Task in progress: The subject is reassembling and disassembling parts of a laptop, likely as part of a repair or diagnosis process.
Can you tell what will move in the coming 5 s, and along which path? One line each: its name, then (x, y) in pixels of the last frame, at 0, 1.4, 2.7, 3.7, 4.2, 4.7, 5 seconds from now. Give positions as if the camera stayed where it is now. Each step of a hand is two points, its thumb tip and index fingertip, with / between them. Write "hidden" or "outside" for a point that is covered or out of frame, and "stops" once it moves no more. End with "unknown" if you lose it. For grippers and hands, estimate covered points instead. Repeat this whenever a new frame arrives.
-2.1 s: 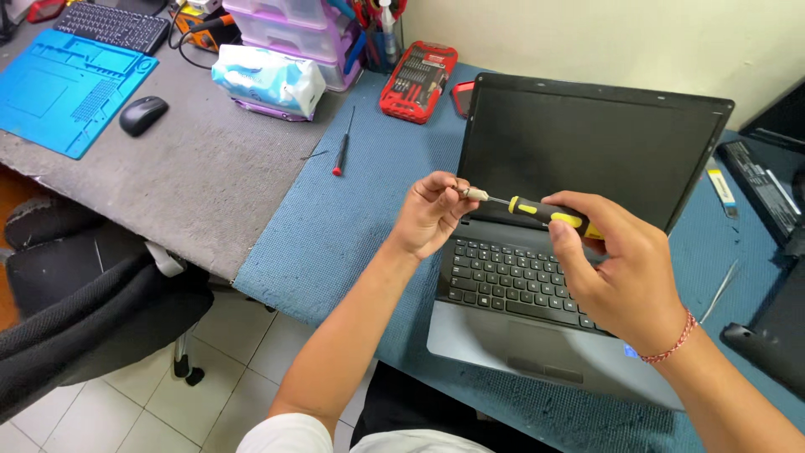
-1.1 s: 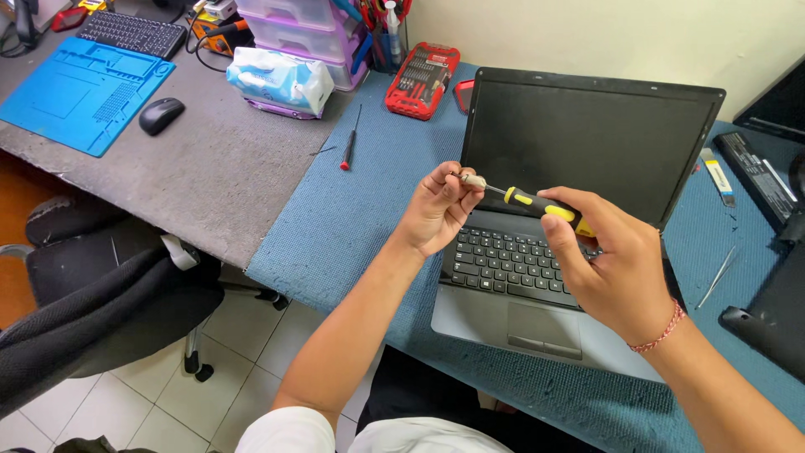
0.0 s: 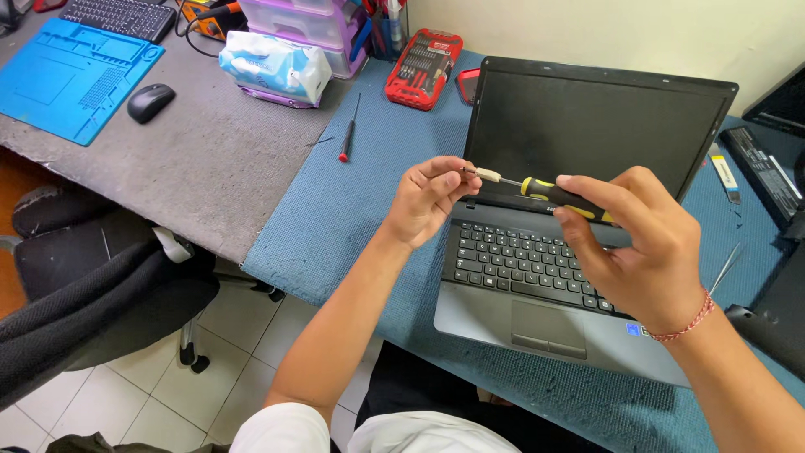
black and yellow screwdriver: (543, 190) (490, 202) (505, 194) (509, 189) (509, 191) (491, 200) (490, 198)
left hand: (457, 177)/(469, 168) (460, 183)/(462, 167) (464, 194)/(461, 182) (466, 186)/(464, 182) (457, 187)/(458, 168) (459, 186)/(462, 171) (455, 191)/(464, 171)
right hand: (563, 205)/(563, 184) (492, 210)/(494, 197) (510, 200)/(513, 188) (517, 192)/(521, 186) (514, 192)/(518, 187) (493, 206)/(498, 197) (492, 204)/(497, 195)

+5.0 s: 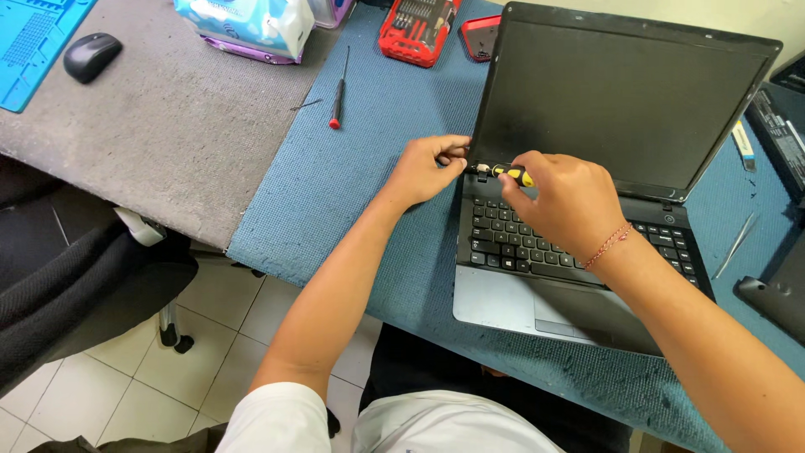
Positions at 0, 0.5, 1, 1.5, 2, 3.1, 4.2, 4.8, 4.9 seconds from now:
black and yellow screwdriver: (509, 172) (506, 174) (492, 179) (493, 181) (501, 178) (497, 180) (485, 186) (477, 205) (477, 187)
left hand: (463, 162)/(472, 140) (468, 169)/(474, 138) (468, 171)/(474, 140) (465, 168)/(470, 140) (467, 168)/(470, 140) (465, 166)/(471, 141) (465, 171)/(474, 142) (474, 184)/(475, 172) (472, 179)/(475, 172)
right hand: (511, 180)/(518, 169) (505, 182)/(514, 171) (501, 202)/(512, 182) (502, 196)/(514, 182) (511, 196)/(520, 176) (506, 196)/(513, 179) (479, 202)/(515, 207) (458, 210)/(486, 180) (469, 216)/(476, 188)

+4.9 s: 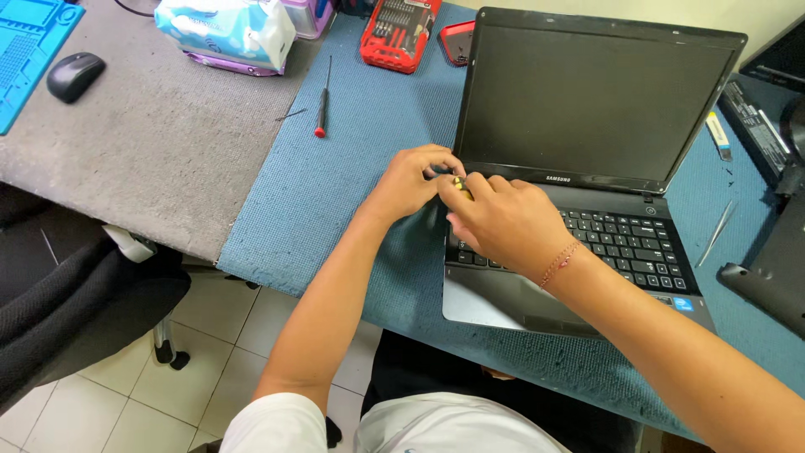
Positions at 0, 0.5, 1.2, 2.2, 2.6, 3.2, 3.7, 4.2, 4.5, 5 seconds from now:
left hand: (457, 180)/(461, 173) (454, 178)/(465, 175) (456, 174)/(460, 177) (466, 183)/(475, 162) (461, 181)/(468, 162) (438, 167)/(451, 119) (446, 161)/(453, 127) stops
right hand: (455, 216)/(461, 188) (461, 201)/(460, 192) (444, 201)/(471, 182) (462, 197)/(473, 178) (466, 192)/(483, 173) (461, 182)/(472, 178) (468, 184)/(494, 185) (458, 204)/(481, 202) (458, 195)/(465, 194) (456, 220)/(493, 226)

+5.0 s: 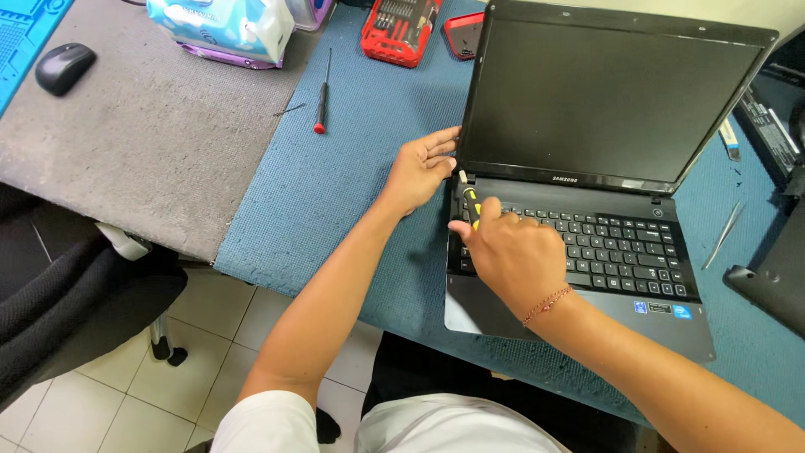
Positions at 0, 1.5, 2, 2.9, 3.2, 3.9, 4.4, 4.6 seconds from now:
black and yellow screwdriver: (470, 200) (465, 201) (469, 193) (464, 194) (469, 186) (731, 234) (703, 284) (730, 288)
Samsung laptop: (566, 185) (568, 180) (566, 183) (566, 184) (565, 185) (582, 184) (613, 186) (629, 192)
left hand: (454, 161)/(459, 125) (457, 160)/(462, 127) (456, 159)/(461, 127) (454, 159)/(457, 126) (454, 159)/(458, 127) (464, 168)/(466, 137) (466, 155)/(467, 126) (470, 149)/(474, 125)
right hand: (460, 223)/(498, 229) (450, 218)/(478, 227) (467, 210)/(479, 207) (448, 205)/(487, 207) (460, 198)/(492, 207) (708, 248)/(712, 237) (669, 299)/(686, 304) (681, 307)/(702, 305)

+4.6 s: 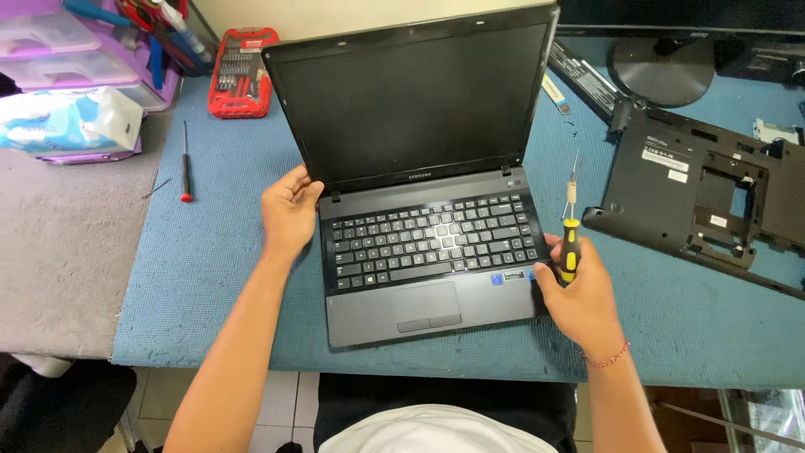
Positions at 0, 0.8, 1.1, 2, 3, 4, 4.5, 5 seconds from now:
black and yellow screwdriver: (570, 237) (626, 188) (600, 193) (700, 275) (605, 388) (557, 160) (537, 121) (528, 120)
Samsung laptop: (423, 186) (419, 183) (422, 180) (434, 259) (435, 279) (428, 214) (433, 199) (437, 199)
left hand: (320, 180)/(316, 157) (322, 176)/(315, 152) (318, 162)/(313, 146) (330, 242)/(327, 232) (383, 344)/(386, 346) (348, 183)/(369, 151) (381, 162)/(379, 127) (388, 161)/(382, 127)
right hand: (539, 266)/(554, 259) (589, 235)/(580, 196) (553, 214)/(578, 205) (581, 292)/(643, 278) (567, 316)/(602, 347) (561, 168)/(556, 155) (534, 139)/(529, 131) (525, 141)/(521, 129)

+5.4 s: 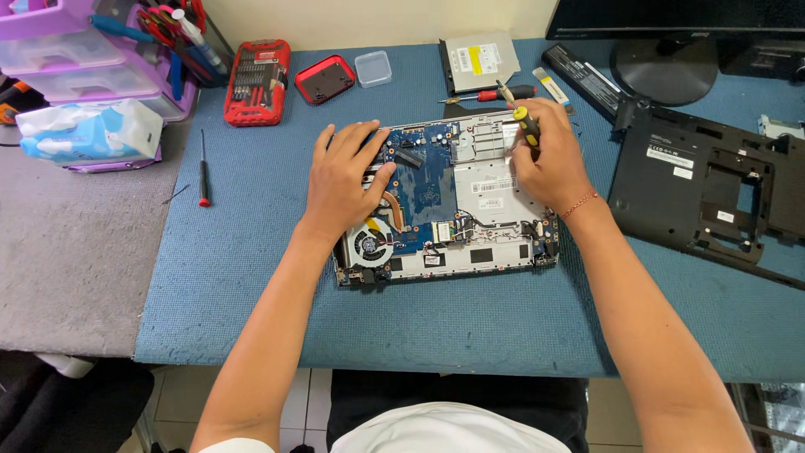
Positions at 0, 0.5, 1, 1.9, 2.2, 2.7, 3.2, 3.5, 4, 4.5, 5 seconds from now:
black and yellow screwdriver: (525, 122) (518, 121) (517, 122) (512, 124) (513, 124) (534, 127) (547, 126) (607, 136) (588, 234) (591, 238) (580, 238)
left hand: (395, 163)/(389, 132) (396, 165)/(391, 135) (397, 166)/(392, 136) (398, 167)/(392, 139) (397, 167)/(392, 137) (328, 163)/(296, 121) (318, 191)/(299, 164) (315, 191)/(291, 165) (314, 189)/(288, 164) (310, 194)/(281, 172) (308, 194)/(284, 173)
right hand: (524, 142)/(518, 132) (519, 144)/(514, 133) (519, 144)/(513, 132) (517, 148)/(513, 138) (518, 148)/(514, 137) (538, 139)/(532, 128) (544, 132)/(533, 118) (566, 165)/(577, 153) (545, 273)/(573, 253) (545, 271)/(574, 255) (537, 266)/(564, 253)

